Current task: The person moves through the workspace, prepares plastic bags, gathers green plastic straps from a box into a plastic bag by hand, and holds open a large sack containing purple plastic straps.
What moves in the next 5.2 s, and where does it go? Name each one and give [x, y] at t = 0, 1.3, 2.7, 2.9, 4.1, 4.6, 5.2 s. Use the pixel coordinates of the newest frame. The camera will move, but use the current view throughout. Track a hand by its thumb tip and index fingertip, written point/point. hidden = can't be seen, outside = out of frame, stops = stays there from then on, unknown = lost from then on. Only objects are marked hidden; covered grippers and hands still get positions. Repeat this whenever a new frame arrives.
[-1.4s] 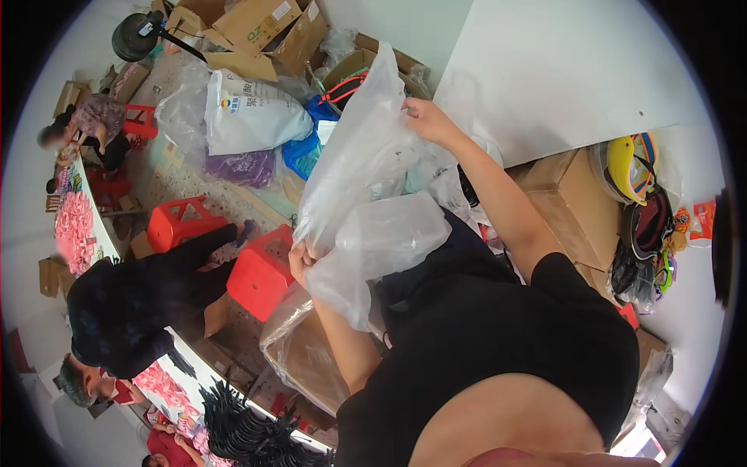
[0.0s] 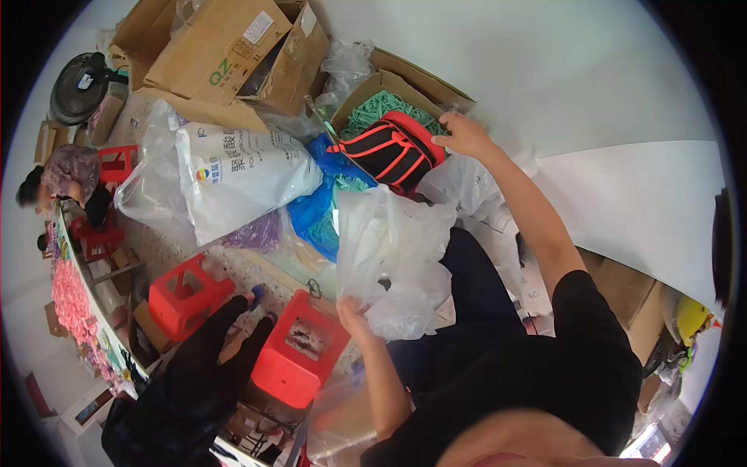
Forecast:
clear plastic bag: [391, 257] [367, 233] [337, 242] [341, 235] [371, 204] [373, 178] [327, 180]
red and black backpack: [391, 149] [398, 124] stops
clear plastic bag with black writing: [461, 187] [461, 187] [461, 187] [461, 187] [461, 187] [461, 187] [421, 170]
left hand: [342, 299]/[348, 295] [340, 275]/[324, 272] [288, 260]/[284, 250] [293, 244]/[291, 240] [358, 195]/[354, 194] [342, 193]/[340, 196] [289, 229]/[287, 224]
right hand: [434, 143]/[445, 122] [413, 91]/[417, 83] [414, 253]/[408, 250] [407, 226]/[398, 217] [370, 179]/[361, 168] [389, 148]/[381, 141] [419, 159]/[417, 158]

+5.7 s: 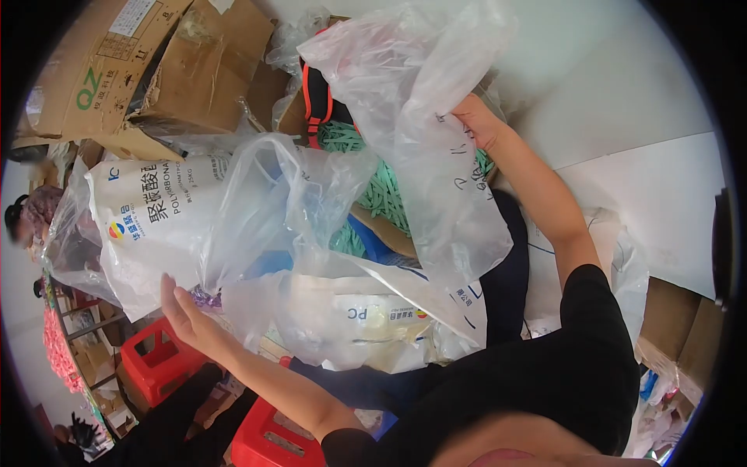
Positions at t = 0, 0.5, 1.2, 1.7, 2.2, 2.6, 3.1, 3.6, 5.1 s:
clear plastic bag with black writing: [420, 128] [305, 164] [285, 196] [269, 187] [334, 191] [356, 185] [358, 191] [339, 193] [400, 185]
left hand: [174, 291]/[170, 272] [325, 189]/[323, 184] [267, 241]/[281, 224] [338, 229]/[335, 207] [397, 185]/[383, 190] [377, 198]/[371, 205] [390, 201]/[382, 202] [388, 200]/[374, 198] [332, 218]/[328, 233]
right hand: [437, 102]/[418, 94] [401, 109]/[388, 105] [380, 137]/[377, 100] [369, 218]/[355, 185] [411, 156]/[403, 130] [442, 109]/[440, 96] [395, 172]/[388, 157] [387, 169]/[389, 165] [449, 106]/[456, 106]

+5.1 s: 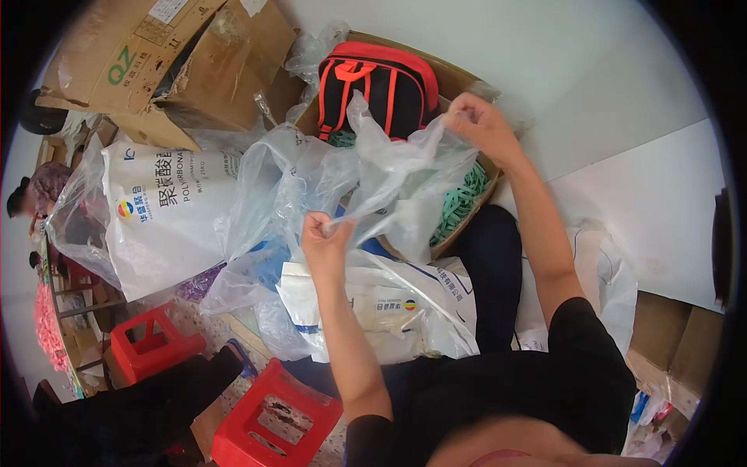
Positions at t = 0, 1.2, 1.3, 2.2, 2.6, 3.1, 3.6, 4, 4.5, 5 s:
clear plastic bag with black writing: [399, 175] [376, 174] [382, 166] [380, 174] [377, 186] [369, 206] [383, 199] [385, 194] [393, 194] [395, 194]
bunch of green plastic straps: hidden [464, 183] [464, 183] [453, 176] [476, 149] [401, 142] [388, 190] [385, 190] [396, 197] [396, 197]
left hand: [336, 212]/[332, 225] [290, 218]/[283, 219] [312, 208]/[287, 205] [330, 183]/[318, 145] [327, 187]/[311, 149] [348, 174]/[341, 140] [348, 193]/[341, 145] [335, 187]/[336, 149] [355, 189]/[330, 169] [368, 209]/[345, 206]
right hand: [448, 118]/[454, 119] [426, 189]/[435, 163] [422, 176]/[433, 159] [455, 179]/[464, 154] [487, 157]/[497, 125] [415, 132]/[417, 108] [389, 207]/[385, 195] [395, 214]/[381, 198] [441, 199]/[437, 181] [450, 191]/[446, 167]

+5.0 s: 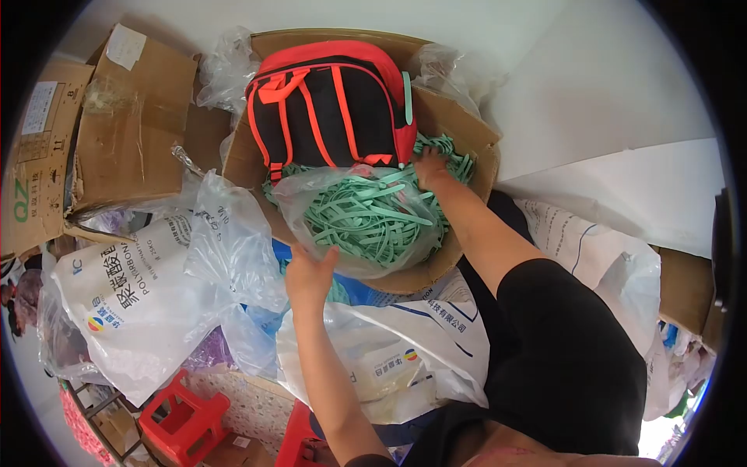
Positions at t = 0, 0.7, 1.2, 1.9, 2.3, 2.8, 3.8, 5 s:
clear plastic bag with black writing: [360, 219] [358, 224] [350, 244] [365, 228] [360, 225] [361, 217] [350, 222] [343, 212]
bunch of green plastic straps: [441, 161] [409, 175] [359, 213] stops
single green plastic strap: [407, 98] [407, 98] [407, 98] [406, 95] [388, 116] hidden hidden hidden
left hand: [332, 251]/[305, 253] [318, 262]/[311, 252] [299, 251]/[305, 231] [299, 255]/[299, 236] [299, 255]/[299, 235] [328, 252]/[305, 238] [311, 267]/[299, 251] [322, 250]/[307, 243]
right hand: [424, 183]/[412, 155] [428, 177]/[411, 157] [394, 233]/[365, 195] [399, 125]/[412, 123] [380, 158]/[389, 149] [385, 188]/[385, 184] [354, 181]/[361, 170] [398, 171]/[397, 160]

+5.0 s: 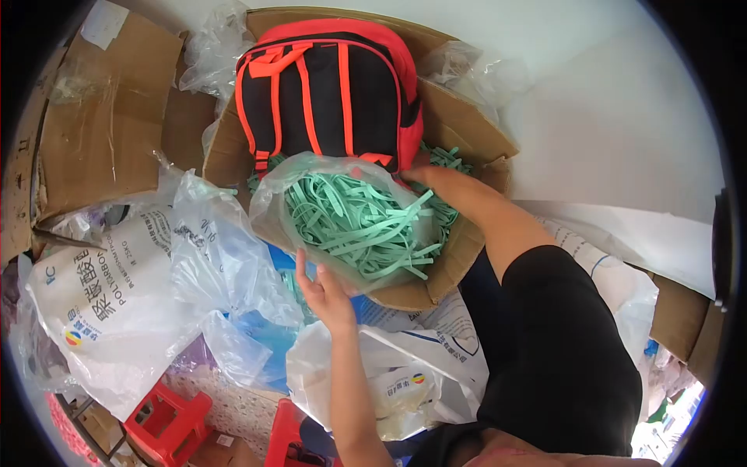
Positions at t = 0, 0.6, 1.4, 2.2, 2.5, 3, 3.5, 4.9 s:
clear plastic bag with black writing: [344, 222] [342, 238] [332, 240] [331, 269] [331, 276] [335, 257] [353, 246] [363, 258]
bunch of green plastic straps: [441, 163] [427, 183] [417, 226] [339, 322] [317, 293] [334, 231] [358, 260] [358, 260]
left hand: [320, 266]/[301, 254] [327, 269]/[290, 261] [328, 260]/[293, 249] [293, 302]/[300, 280] [286, 300]/[289, 276] [315, 295]/[311, 270] [314, 270]/[285, 259] [281, 198]/[278, 191]
right hand: [398, 171]/[397, 158] [408, 188]/[406, 163] [436, 219]/[423, 169] [395, 253]/[368, 182] [349, 284]/[332, 244] [356, 249]/[342, 223] [417, 202]/[402, 176] [318, 248]/[308, 238]

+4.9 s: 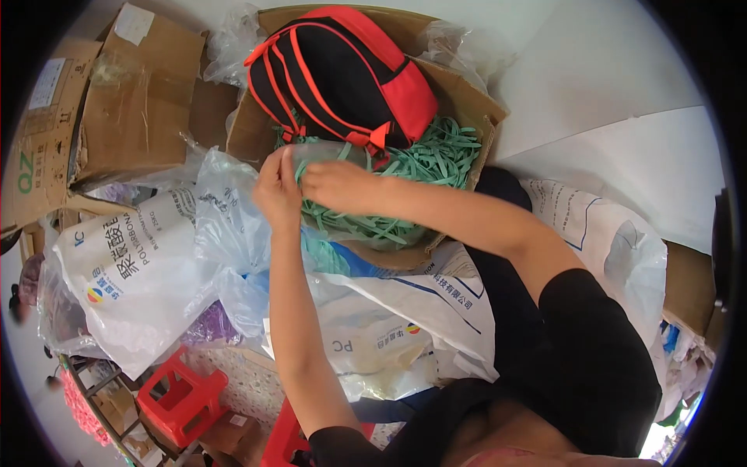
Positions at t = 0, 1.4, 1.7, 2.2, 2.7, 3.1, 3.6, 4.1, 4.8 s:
clear plastic bag with black writing: [356, 198] [365, 184] [358, 178] [358, 177] [354, 180] [355, 183] [351, 183] [353, 181] [352, 187]
left hand: [288, 153]/[287, 148] [332, 237]/[341, 222] [352, 231]/[348, 224] [403, 236]/[398, 236] [411, 241]/[412, 240] [419, 248]/[415, 227] [421, 250]/[431, 214] [428, 232]/[416, 219] [433, 263]/[438, 260]
right hand: [322, 201]/[314, 193] [400, 158]/[398, 151] [377, 133]/[374, 128] [376, 146]/[362, 136] [407, 201]/[387, 170] [371, 198]/[367, 183] [416, 153]/[418, 136] [398, 173]/[408, 164] [367, 157]/[375, 150]

